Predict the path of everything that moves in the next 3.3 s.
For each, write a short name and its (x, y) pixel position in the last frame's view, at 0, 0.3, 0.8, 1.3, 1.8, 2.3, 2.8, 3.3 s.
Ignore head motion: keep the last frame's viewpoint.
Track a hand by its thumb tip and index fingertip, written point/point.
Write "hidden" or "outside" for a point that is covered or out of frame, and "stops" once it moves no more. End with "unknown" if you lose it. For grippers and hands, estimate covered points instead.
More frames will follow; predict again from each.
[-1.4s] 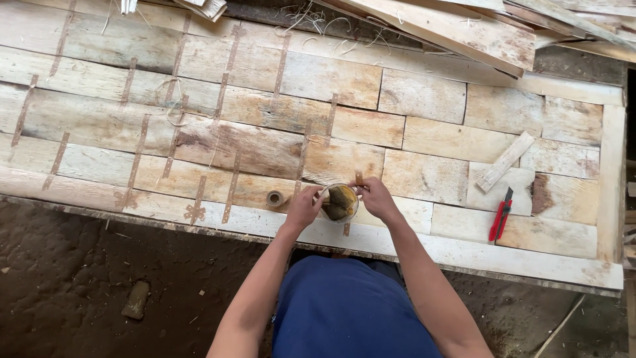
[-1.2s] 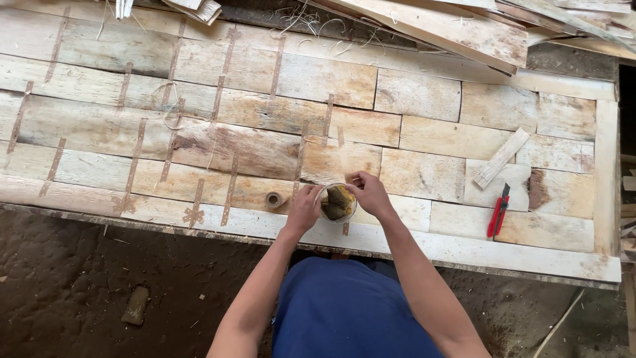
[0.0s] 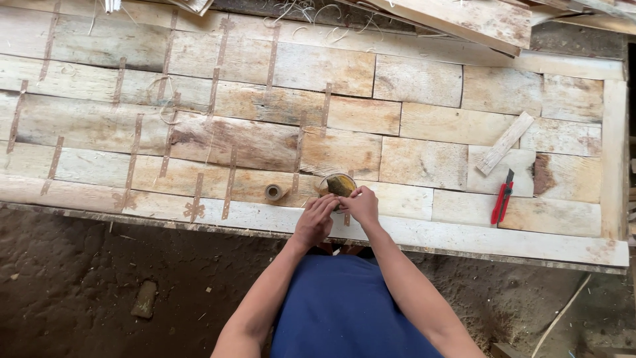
strip of brown paper tape: (331, 196) (326, 191) (326, 191) (325, 191) (330, 193) (342, 200) stops
left hand: (326, 216)/(340, 201) (331, 217)/(341, 195) (329, 220)/(338, 195) (331, 222)/(342, 199) (333, 219)/(338, 193) (332, 215)/(337, 188) (330, 217)/(338, 188) (328, 217)/(342, 193)
right hand: (339, 199)/(352, 199) (341, 198)/(348, 197) (342, 202)/(340, 205) (342, 202)/(339, 205) (343, 202)/(342, 204) (349, 201)/(349, 203) stops

